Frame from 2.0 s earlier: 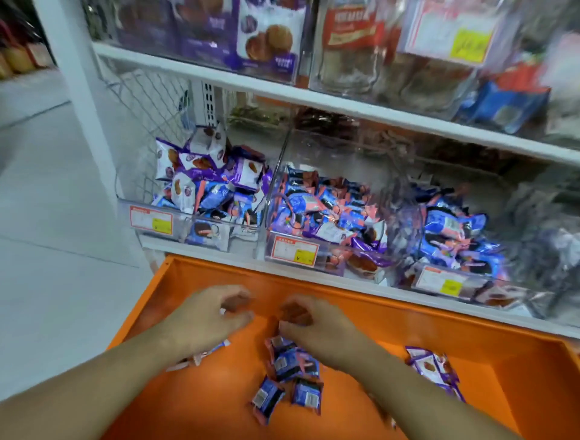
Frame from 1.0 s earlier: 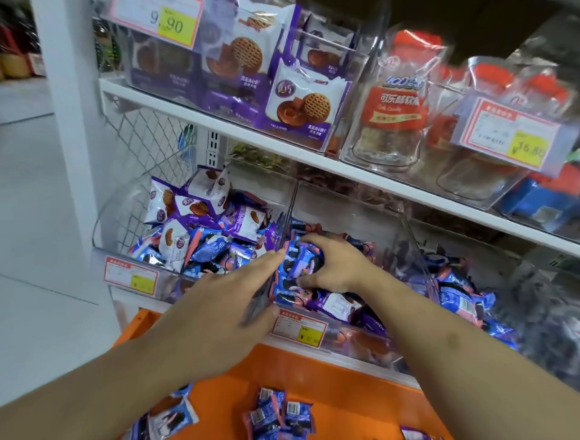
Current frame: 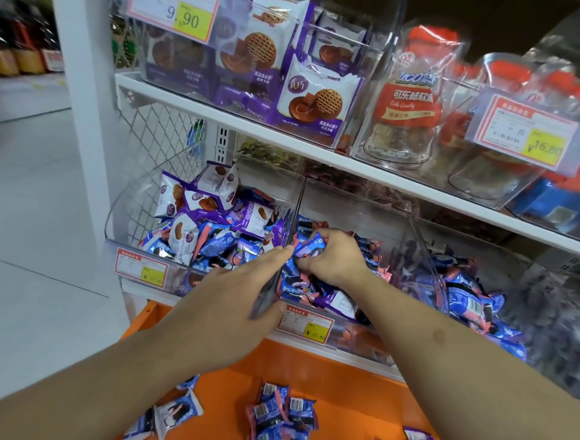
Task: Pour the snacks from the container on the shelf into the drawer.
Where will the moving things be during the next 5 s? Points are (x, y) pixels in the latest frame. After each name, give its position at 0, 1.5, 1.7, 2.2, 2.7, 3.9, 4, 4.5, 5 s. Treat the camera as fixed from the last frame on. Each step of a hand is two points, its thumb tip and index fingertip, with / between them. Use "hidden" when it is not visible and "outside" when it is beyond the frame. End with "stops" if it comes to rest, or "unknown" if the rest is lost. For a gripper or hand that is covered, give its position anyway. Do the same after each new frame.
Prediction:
handful of blue and pink snack packets: (309, 246) (291, 397) (280, 416) (276, 426) (273, 417) stops
handful of blue and pink snack packets: (313, 224) (313, 224) (313, 224) (313, 224) (313, 224) (311, 240) (311, 239) (335, 230) (326, 395)
left hand: (292, 297)/(295, 232) outside/(306, 413) outside/(295, 414) outside/(291, 421) (351, 361)/(378, 294) (298, 281)/(294, 218) (298, 282)/(294, 219) (311, 285)/(293, 201) outside/(327, 369)
right hand: (298, 263)/(307, 255) outside outside outside/(330, 408) (403, 381)/(400, 320) (301, 256)/(310, 228) (307, 252)/(314, 227) (338, 250)/(346, 214) outside/(369, 390)

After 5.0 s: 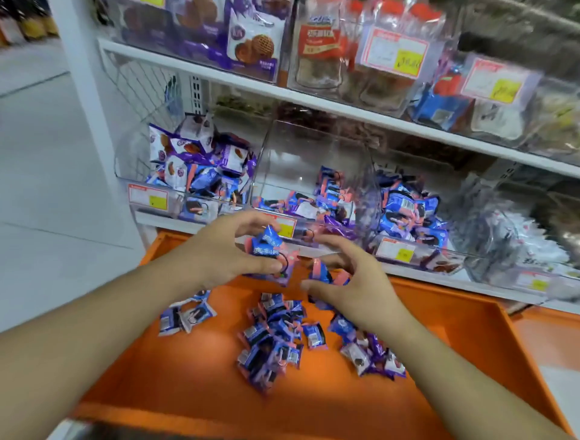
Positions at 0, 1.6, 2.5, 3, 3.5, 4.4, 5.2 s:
handful of blue and pink snack packets: (288, 259) (309, 319) hidden hidden hidden hidden hidden
handful of blue and pink snack packets: (333, 189) (333, 189) (340, 190) (325, 189) (320, 164) (288, 334) (282, 320)
purple and white snack packets: (317, 214) (317, 214) (317, 214) (317, 214) (317, 214) (317, 214) (335, 227)
left hand: (280, 270)/(281, 233) (328, 259)/(337, 230) (348, 204)/(348, 171) (338, 200)/(335, 175) (343, 168)/(336, 143) (297, 360)/(299, 307) (341, 222)/(345, 210)
right hand: (302, 290)/(312, 246) (362, 234)/(354, 232) (383, 215)/(377, 192) (383, 213)/(377, 192) (382, 223)/(379, 188) (380, 232)/(380, 194) (386, 229)/(382, 188)

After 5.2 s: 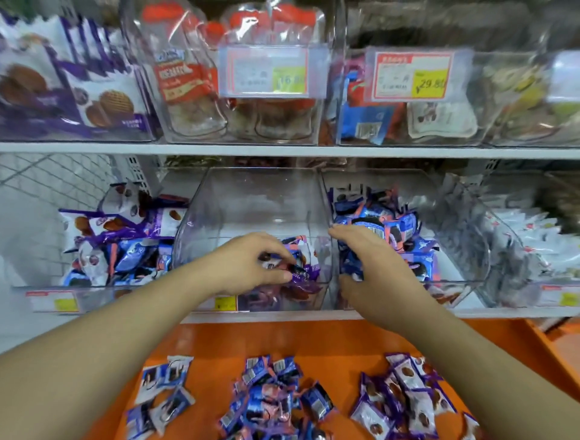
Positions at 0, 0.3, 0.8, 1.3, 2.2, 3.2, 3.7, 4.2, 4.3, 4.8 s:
purple and white snack packets: (297, 277) (294, 273) (238, 262) (208, 291) (407, 396) (393, 381) stops
handful of blue and pink snack packets: hidden hidden hidden (254, 261) (254, 261) (254, 261) (240, 261) (222, 260) (221, 260) (218, 262)
left hand: (292, 276)/(297, 258) (291, 274)/(293, 264) (233, 254)/(235, 246) (176, 285)/(173, 277) (413, 393)/(407, 388) (180, 255)/(180, 219) (174, 268)/(158, 215) (179, 271)/(165, 219) stops
right hand: (349, 275)/(333, 225) (351, 275)/(334, 224) (333, 254)/(327, 219) (308, 249)/(308, 237) (469, 407)/(471, 406) (251, 259)/(245, 223) (231, 263)/(241, 233) (205, 276)/(215, 237) (204, 275)/(214, 244) (206, 276)/(215, 258)

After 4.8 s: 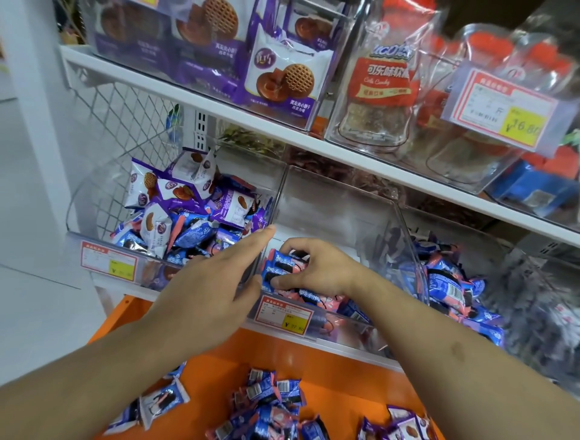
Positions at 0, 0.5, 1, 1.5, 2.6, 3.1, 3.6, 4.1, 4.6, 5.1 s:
handful of blue and pink snack packets: (285, 270) (339, 240) outside outside outside outside hidden hidden hidden hidden
handful of blue and pink snack packets: (333, 307) (333, 307) (333, 307) (333, 307) (327, 292) (348, 266) outside outside stops
single blue and pink snack packet: hidden (280, 287) (280, 287) (280, 287) (280, 287) (280, 287) (280, 287) (280, 287) (280, 287) (301, 257)
left hand: (266, 273)/(271, 213) (265, 275)/(274, 213) (252, 318)/(274, 249) (248, 303)/(269, 245) (254, 297)/(273, 236) (252, 293)/(269, 233) (244, 304)/(267, 243) (243, 302)/(267, 243) (247, 300)/(271, 240) (247, 296)/(270, 239)
right hand: (270, 282)/(280, 264) (326, 237)/(344, 230) outside/(288, 415) outside/(261, 421) (311, 289)/(321, 295) (339, 233)/(353, 259) (275, 420)/outside (286, 428)/(286, 399) (309, 266)/(300, 265) (299, 273)/(304, 256)

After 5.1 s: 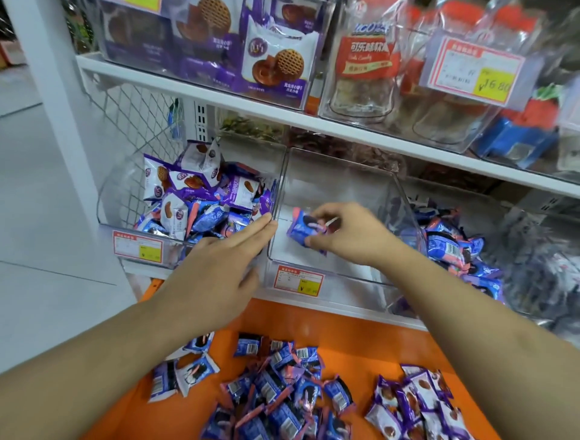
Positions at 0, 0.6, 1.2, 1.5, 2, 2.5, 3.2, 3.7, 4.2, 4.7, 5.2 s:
single blue and pink snack packet: (307, 230) (305, 412) (305, 412) (305, 412) hidden hidden hidden hidden hidden hidden hidden
handful of blue and pink snack packets: (449, 249) (449, 249) (449, 249) (449, 249) (449, 249) (448, 249) (450, 253) (533, 243) (396, 363) (306, 422) (343, 432)
left hand: (263, 265)/(278, 213) (257, 357)/(258, 333) (304, 381)/(286, 348) (304, 377)/(290, 345) (451, 371)/(447, 326) (464, 265)/(466, 225) (456, 267)/(457, 228) (447, 279)/(447, 228) (393, 397)/(373, 335) outside/(288, 394) (335, 407)/(339, 360)
right hand: (307, 244)/(310, 229) (316, 400)/(316, 352) (317, 396)/(326, 355) (339, 394)/(342, 354) (473, 372)/(456, 334) (445, 279)/(466, 215) (452, 270)/(465, 238) (523, 252)/(538, 226) (391, 363)/(382, 333) outside/(321, 405) (369, 394)/(362, 356)

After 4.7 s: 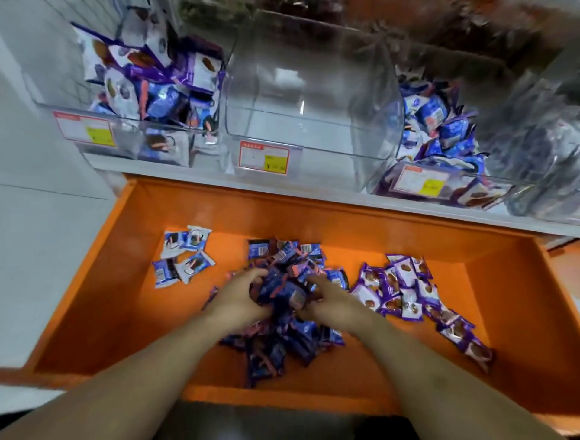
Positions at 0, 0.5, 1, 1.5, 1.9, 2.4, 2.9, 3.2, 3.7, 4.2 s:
handful of blue and pink snack packets: (285, 290) (309, 286) hidden hidden hidden hidden hidden hidden hidden hidden
handful of blue and pink snack packets: (444, 122) (444, 122) (444, 122) (432, 107) (517, 97) (371, 265) (291, 284) (280, 283) hidden hidden
blue and white snack packet: hidden hidden hidden hidden (491, 73) (302, 240) (184, 259) (189, 263) hidden hidden
handful of blue and white snack packets: (413, 122) (413, 122) (413, 122) (413, 122) (413, 122) (413, 122) (413, 122) (413, 122) (413, 122) (428, 115)
left hand: (279, 312)/(271, 272) (303, 269)/(306, 231) (431, 136)/(442, 54) (427, 152)/(446, 71) (423, 155)/(442, 77) (305, 233)/(308, 234) (193, 266)/(198, 253) (207, 274)/(192, 237) (399, 189)/(399, 147) (434, 128)/(438, 68)
right hand: (300, 311)/(303, 281) (336, 257)/(333, 229) (444, 127)/(480, 73) (424, 105)/(428, 88) (513, 88)/(518, 87) (351, 240)/(348, 248) (289, 287)/(295, 264) (283, 290)/(283, 264) (438, 172)/(430, 154) (414, 138)/(425, 78)

